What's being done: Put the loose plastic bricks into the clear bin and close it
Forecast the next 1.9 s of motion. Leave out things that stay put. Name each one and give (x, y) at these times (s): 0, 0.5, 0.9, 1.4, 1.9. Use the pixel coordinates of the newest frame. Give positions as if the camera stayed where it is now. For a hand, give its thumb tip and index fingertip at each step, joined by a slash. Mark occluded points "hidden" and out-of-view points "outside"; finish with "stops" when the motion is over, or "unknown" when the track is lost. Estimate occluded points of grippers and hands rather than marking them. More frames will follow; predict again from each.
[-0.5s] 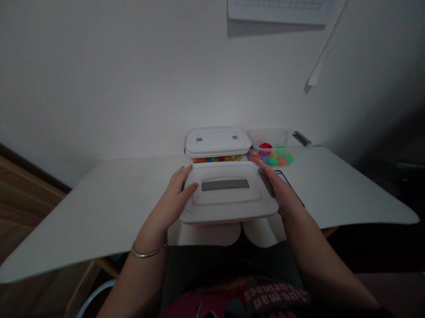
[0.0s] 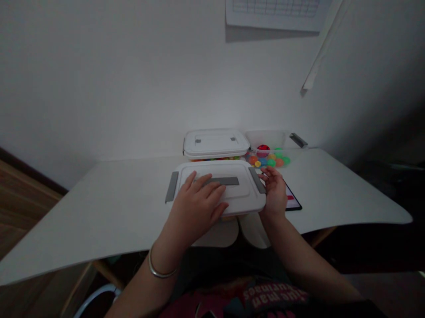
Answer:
clear bin with white lid and gray handle: (216, 191) (174, 190) (147, 190) (138, 164) (149, 153)
left hand: (226, 203)/(226, 189) (223, 206)/(221, 189) (195, 195)/(191, 185) (175, 169)/(172, 159) (184, 156)/(178, 149)
right hand: (275, 173)/(268, 170) (234, 186)/(236, 175) (225, 191)/(223, 179) (231, 189)/(228, 181) (230, 188)/(227, 183)

